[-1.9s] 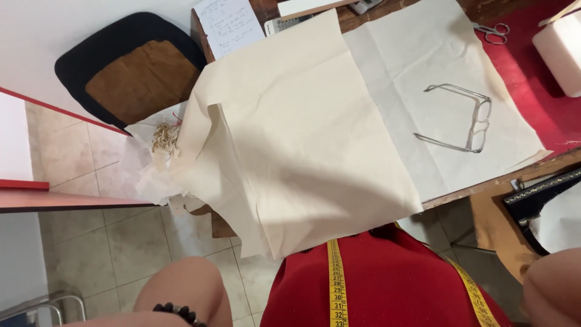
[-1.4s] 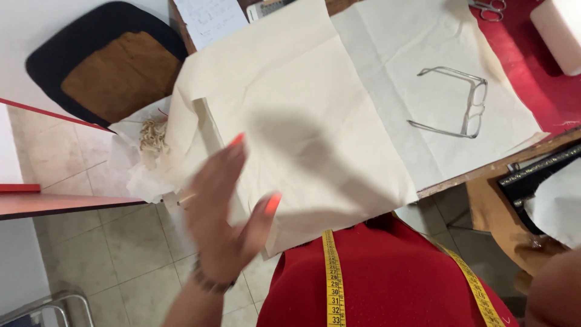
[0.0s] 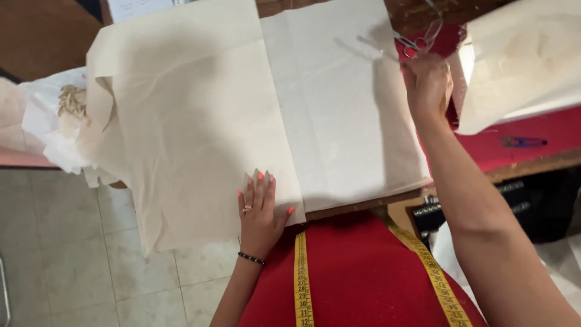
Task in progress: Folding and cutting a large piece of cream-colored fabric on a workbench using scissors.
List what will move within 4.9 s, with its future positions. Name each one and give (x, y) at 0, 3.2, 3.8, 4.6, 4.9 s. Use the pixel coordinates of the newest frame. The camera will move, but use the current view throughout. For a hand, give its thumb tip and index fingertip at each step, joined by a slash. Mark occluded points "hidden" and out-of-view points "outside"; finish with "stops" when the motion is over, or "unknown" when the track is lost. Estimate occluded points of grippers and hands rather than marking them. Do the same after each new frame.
silver metal scissors: (410, 45) (410, 45) (411, 37) (396, 78) (353, 125)
thin-framed eyeglasses: (427, 27) hidden (408, 16) (408, 16) hidden
left hand: (292, 207)/(272, 180) (257, 238)/(238, 216) (227, 232)/(217, 204) (231, 228)/(218, 203) (221, 224)/(219, 210)
right hand: (407, 69)/(407, 74) (404, 15)/outside (424, 53)/(416, 38) (402, 104)/(412, 105) (341, 175)/(340, 150)

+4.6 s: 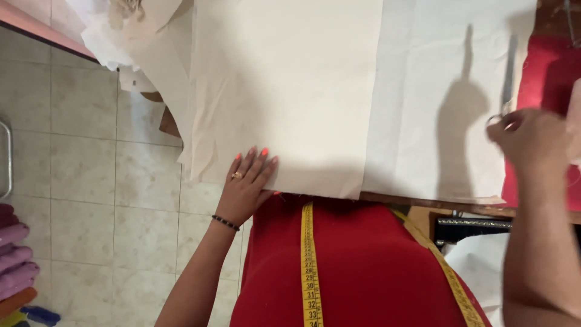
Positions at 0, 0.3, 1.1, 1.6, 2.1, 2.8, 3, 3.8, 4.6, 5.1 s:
large cream fabric: (272, 95) (272, 95) (249, 92) (234, 66) (265, 94) (269, 76) (270, 76) (254, 91) (261, 94) (267, 106)
silver metal scissors: (507, 91) (450, 127) stops
left hand: (278, 189)/(276, 161) (273, 182)/(276, 168) (194, 169)/(201, 153) (130, 145)/(139, 134) (171, 170)/(169, 166) (187, 157)/(183, 146) (170, 143)/(167, 131) (177, 148)/(166, 129) (187, 148)/(194, 154) (195, 149)/(198, 146)
right hand: (497, 120)/(505, 125) (412, 174)/(423, 150) (365, 141)/(350, 131) (406, 143)/(393, 136) (359, 188)/(355, 174) (357, 103)/(362, 99) (361, 68)/(371, 61) (342, 152)/(368, 124) (367, 114)/(361, 102) (347, 145)/(364, 137)

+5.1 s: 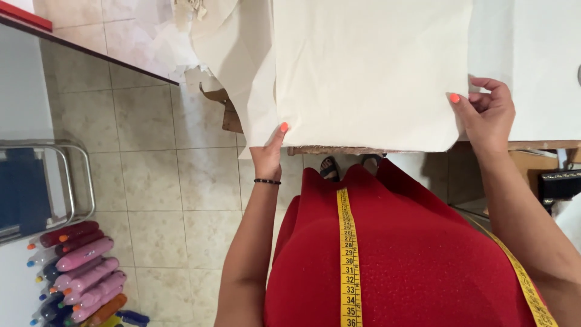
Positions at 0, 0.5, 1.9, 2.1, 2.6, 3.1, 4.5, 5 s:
large cream fabric: (350, 73) (344, 41) (351, 44) (351, 61) (352, 72) (347, 73) (358, 49) (358, 62)
left hand: (287, 126)/(283, 127) (286, 132)/(279, 127) (281, 130)/(278, 157) (272, 131)/(272, 159) (269, 130)/(273, 144) (283, 134)/(269, 159) (297, 155)/(296, 168) (288, 154)/(292, 165)
right hand: (453, 95)/(472, 84) (464, 80)/(465, 78) (455, 45)/(454, 42) (442, 97)/(447, 97) (451, 100)/(454, 97) (452, 121)/(463, 110) unknown

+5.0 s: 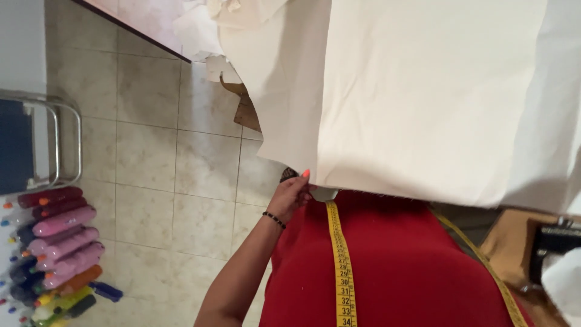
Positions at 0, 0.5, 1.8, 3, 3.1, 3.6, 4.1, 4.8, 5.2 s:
large cream fabric: (399, 95) (351, 125) (341, 135) (347, 129) (353, 128) (335, 135) (334, 135) (334, 129) (335, 119)
silver metal scissors: hidden (394, 234) (279, 214) (288, 209) (285, 210) (279, 208) (288, 202) (282, 195) (283, 187)
left hand: (308, 172)/(309, 183) (300, 173)/(306, 169) (308, 179)/(308, 172) (306, 179)/(309, 164) (307, 186)/(309, 167) (294, 176)/(299, 178) (293, 174)/(301, 175) stops

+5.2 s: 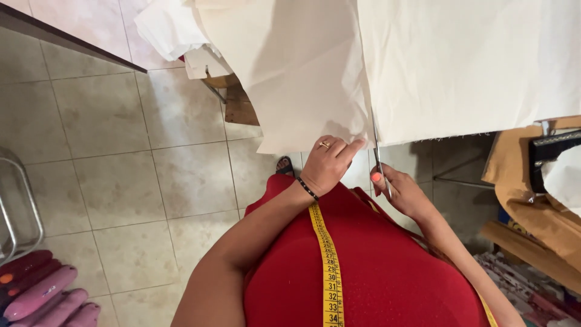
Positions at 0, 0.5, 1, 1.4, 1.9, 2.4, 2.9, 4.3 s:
large cream fabric: (390, 71) (392, 67) (391, 63) (391, 57) (389, 48) (393, 37) (395, 38) (404, 9)
silver metal scissors: (377, 150) (376, 151) (376, 135) (376, 134) (380, 112) (373, 107) (376, 105) (373, 59)
right hand: (373, 171)/(372, 184) (370, 173)/(373, 186) (368, 149)/(373, 169) (370, 150)/(376, 175) (380, 130)/(389, 162) (365, 124)/(369, 145) (371, 121)/(370, 141) (365, 76)/(372, 111)

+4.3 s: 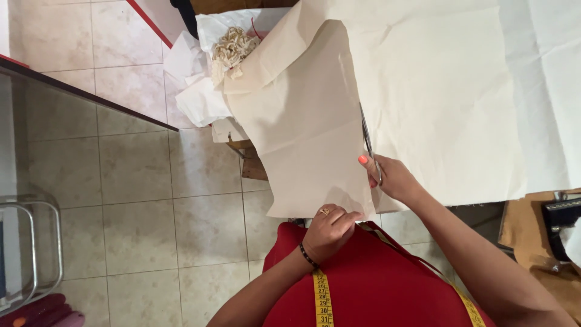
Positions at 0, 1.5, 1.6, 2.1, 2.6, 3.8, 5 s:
large cream fabric: (390, 104) (386, 88) (383, 88) (384, 83) (388, 90) (391, 98) (402, 67)
silver metal scissors: (368, 141) (362, 95) (363, 95) (358, 72) (358, 59) (349, 27) (351, 12)
left hand: (351, 217)/(360, 216) (354, 219)/(364, 219) (355, 220)/(363, 218) (358, 221)/(366, 220) (359, 221)/(366, 220) (352, 215)/(354, 216) outside
right hand: (361, 155)/(370, 182) (355, 105)/(372, 135) (355, 106)/(373, 136) (351, 83)/(371, 113) (350, 65)/(371, 97) (342, 32)/(356, 70) (349, 24)/(353, 58)

